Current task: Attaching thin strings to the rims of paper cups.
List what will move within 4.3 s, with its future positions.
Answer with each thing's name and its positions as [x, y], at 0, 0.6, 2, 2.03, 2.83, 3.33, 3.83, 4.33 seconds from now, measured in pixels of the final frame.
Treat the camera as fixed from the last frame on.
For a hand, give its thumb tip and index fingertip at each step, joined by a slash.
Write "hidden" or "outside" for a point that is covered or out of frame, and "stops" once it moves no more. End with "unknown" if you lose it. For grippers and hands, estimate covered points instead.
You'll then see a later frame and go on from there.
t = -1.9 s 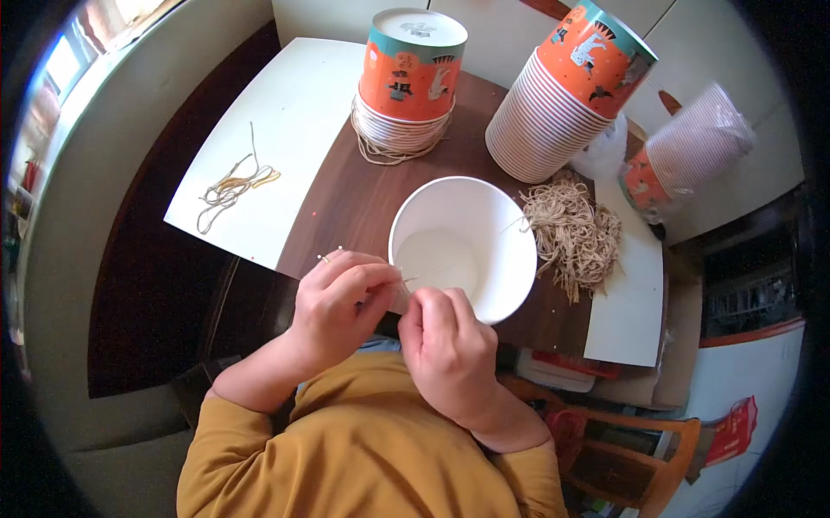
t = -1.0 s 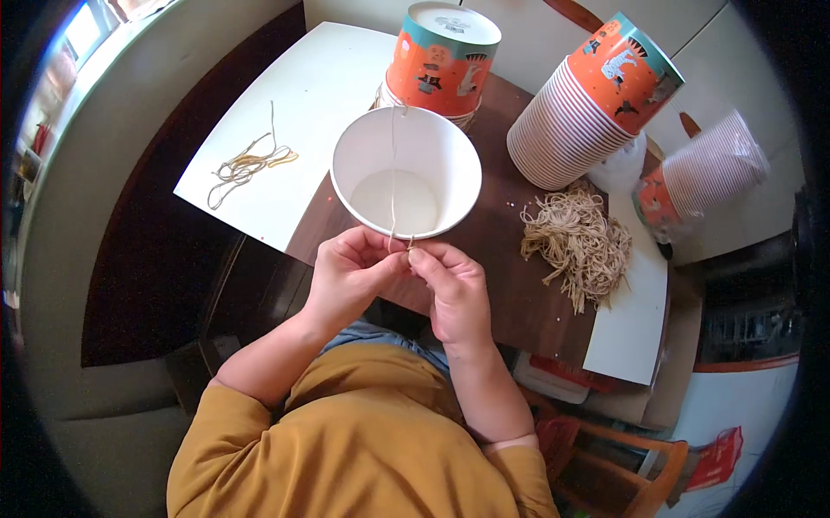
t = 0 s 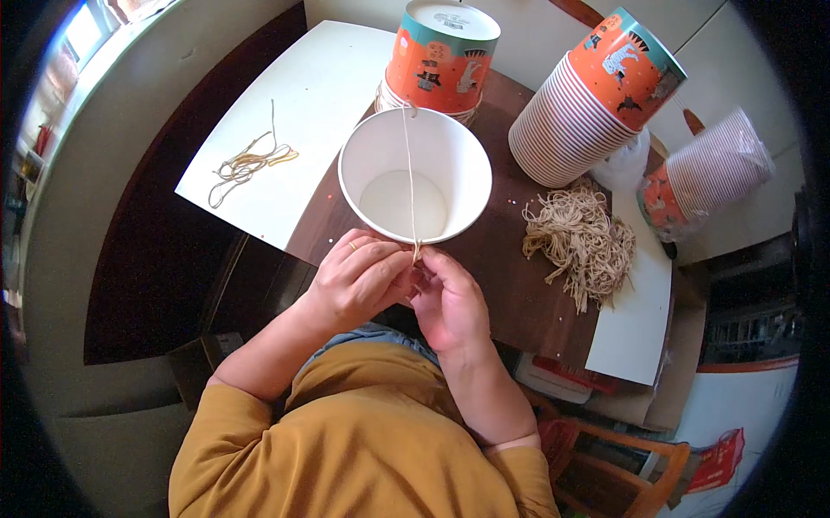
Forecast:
orange and teal paper cup: [415, 177] [419, 173] [419, 191] [421, 192] [424, 97] outside [445, 56] [448, 52]
orange and teal paper cup: [625, 69] [625, 69] [625, 69] [625, 69] [625, 69] [625, 69] [629, 66] [638, 54]
thin beige string: [412, 201] [387, 201] [388, 181] [387, 181] hidden hidden hidden hidden
left hand: [405, 273]/[407, 255] [399, 262]/[395, 260] [354, 229]/[369, 243] [353, 229]/[370, 244] [233, 155]/[272, 96] [449, 23]/outside [424, 88]/[381, 41] unknown
right hand: [431, 246]/[416, 247] [436, 245]/[438, 244] [378, 260]/[386, 253] [379, 261]/[387, 254] [509, 161]/[526, 111] [506, 0]/outside [546, 64]/[567, 53] [655, 27]/[678, 29]

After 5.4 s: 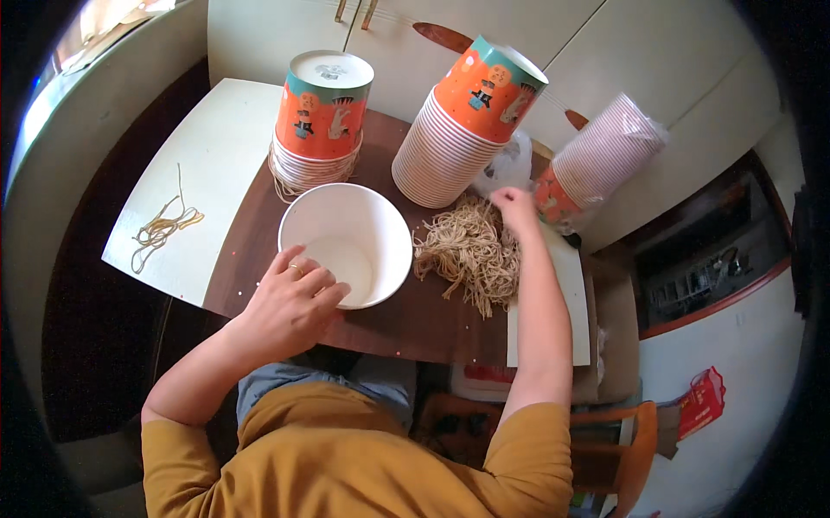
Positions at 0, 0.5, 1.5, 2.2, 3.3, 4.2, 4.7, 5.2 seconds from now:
thin beige string: hidden [548, 118] [385, 292] [375, 262] [342, 221] [404, 230] [401, 232] [312, 273]
left hand: [331, 311]/[337, 298] [432, 169]/[434, 124] [354, 270]/[342, 282] [364, 253]/[358, 283] [321, 230]/[326, 220] [289, 215]/[301, 212] [292, 221]/[301, 215] [291, 267]/[288, 264]
right hand: [493, 191]/[496, 194] [602, 88]/[588, 95] [477, 248]/[480, 239] [358, 273]/[354, 246] [350, 224]/[353, 215] [311, 215]/[313, 220] [304, 216]/[305, 226] [337, 329]/[351, 270]

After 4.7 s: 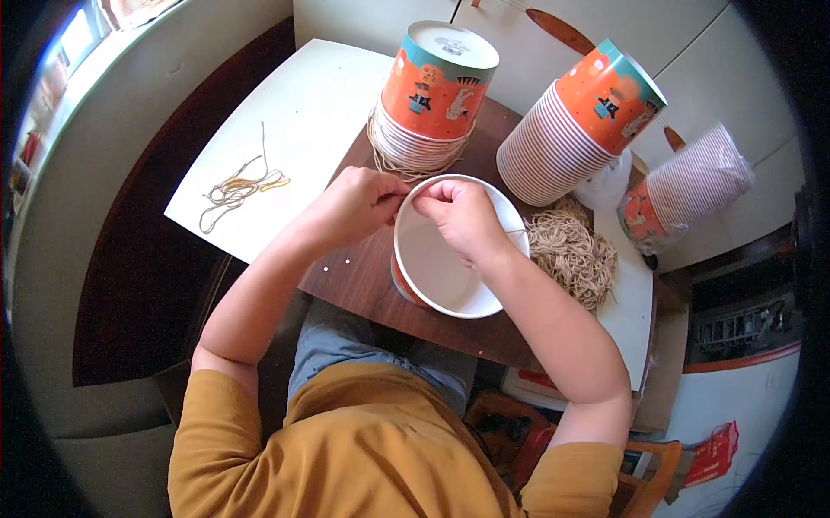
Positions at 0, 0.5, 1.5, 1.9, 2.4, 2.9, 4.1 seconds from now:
orange and teal paper cup: [456, 246] [469, 243] [445, 214] [448, 210] [429, 203] [390, 185] [387, 187]
thin beige string: [516, 232] [421, 262] [422, 306] [405, 320] [403, 304] stops
left hand: [401, 201]/[411, 195] [398, 252]/[394, 248] [404, 287]/[416, 274] [402, 288]/[417, 276] [391, 276]/[396, 266] [377, 254]/[370, 249] [383, 276]/[383, 265]
right hand: [413, 197]/[412, 207] [442, 327]/[467, 266] [433, 302]/[439, 285] [436, 276]/[440, 274] [416, 274]/[423, 263] [392, 261]/[382, 252] [410, 247]/[395, 246]

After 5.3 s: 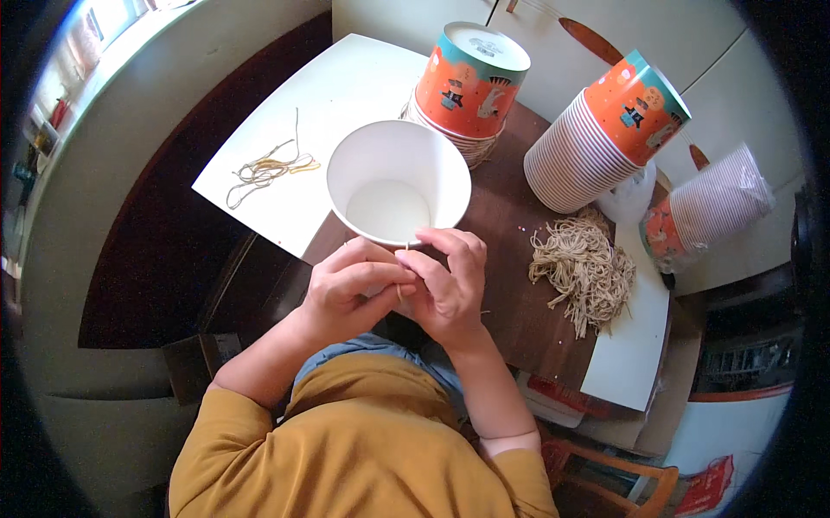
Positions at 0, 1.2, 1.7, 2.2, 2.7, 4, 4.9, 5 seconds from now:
orange and teal paper cup: [398, 184] [518, 277] [518, 277] [518, 277] [523, 268] [479, 264] [502, 279] [502, 279]
thin beige string: [402, 278] [482, 265] [492, 268] [531, 296] [555, 276] [505, 292] [494, 302] [492, 301]
left hand: [400, 287]/[407, 275] [486, 226]/[483, 217] [486, 240]/[483, 209] [503, 228]/[507, 218] [491, 210]/[489, 200] [455, 198]/[444, 197] [435, 233]/[444, 228] [438, 233]/[447, 227]
right hand: [401, 272]/[406, 249] [506, 216]/[499, 200] [540, 190]/[527, 197] [527, 237]/[531, 207] [561, 232]/[565, 226] [540, 253]/[547, 256] [477, 247]/[480, 249] [475, 244]/[476, 249]

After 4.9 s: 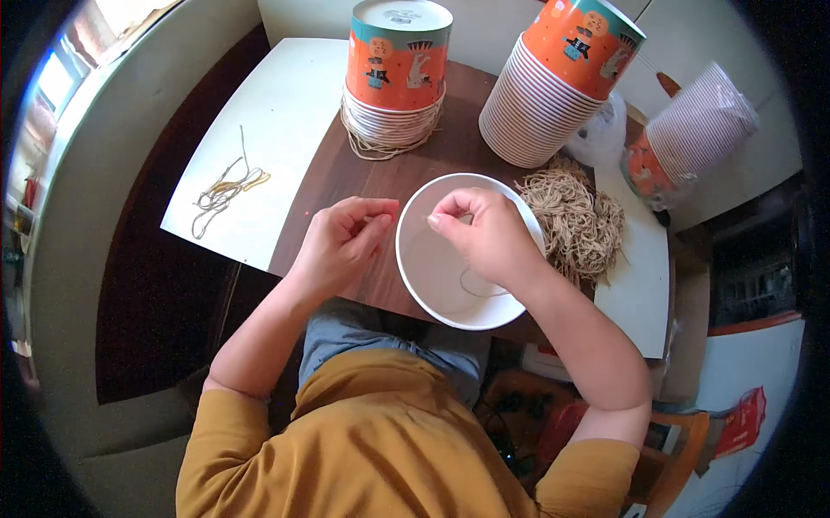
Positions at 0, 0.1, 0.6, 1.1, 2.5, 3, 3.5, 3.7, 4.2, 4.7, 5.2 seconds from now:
orange and teal paper cup: [467, 251] [467, 251] [468, 251] [469, 251] [443, 214] [427, 226] [433, 215] [430, 216] [422, 209] [411, 192] [374, 177]
thin beige string: [463, 277] [461, 277] [460, 274] [459, 273] [424, 261] [375, 240] [379, 244] [371, 242] [415, 244] [388, 233] [354, 243]
left hand: [385, 218]/[396, 210] [388, 217]/[399, 208] [395, 219]/[403, 208] [394, 218]/[402, 208] [385, 253]/[396, 248] [373, 258]/[376, 253] [367, 252]/[371, 253] [364, 255]/[368, 252] [378, 269]/[380, 261] [373, 271]/[371, 260] [349, 249]/[347, 245]
right hand: [432, 223]/[437, 224] [429, 220]/[434, 224] [426, 212]/[430, 219] [427, 216]/[431, 222] [442, 279]/[443, 263] [417, 211]/[417, 192] [387, 263]/[379, 243] [386, 256]/[384, 246] [388, 278]/[394, 273] [397, 272]/[401, 264] [371, 258]/[372, 243]

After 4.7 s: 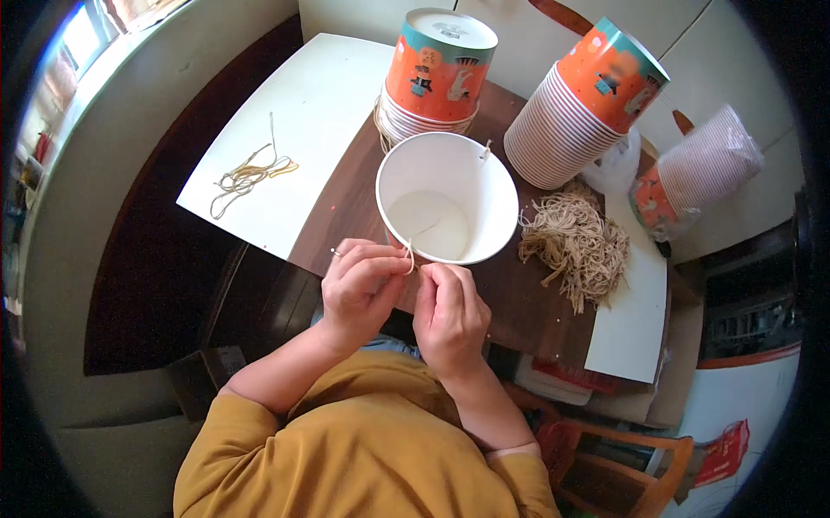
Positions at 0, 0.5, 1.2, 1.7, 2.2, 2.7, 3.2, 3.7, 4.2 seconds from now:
orange and teal paper cup: [446, 199] [412, 180] [392, 179] stops
thin beige string: [420, 236] [385, 242] [398, 191] [401, 216] [398, 197] [394, 198] stops
left hand: [400, 270]/[402, 259] [379, 247]/[377, 242] [384, 251]/[381, 246] [385, 255]/[382, 245] [388, 253]/[387, 254] [387, 257]/[385, 258] [388, 256]/[380, 252] [387, 263]/[388, 252] [386, 264]/[385, 256]
right hand: [424, 274]/[430, 266] [399, 258]/[403, 244] [403, 252]/[390, 243] [411, 255]/[401, 246] [410, 255]/[398, 252] [407, 253]/[396, 248] [407, 251]/[395, 241] stops

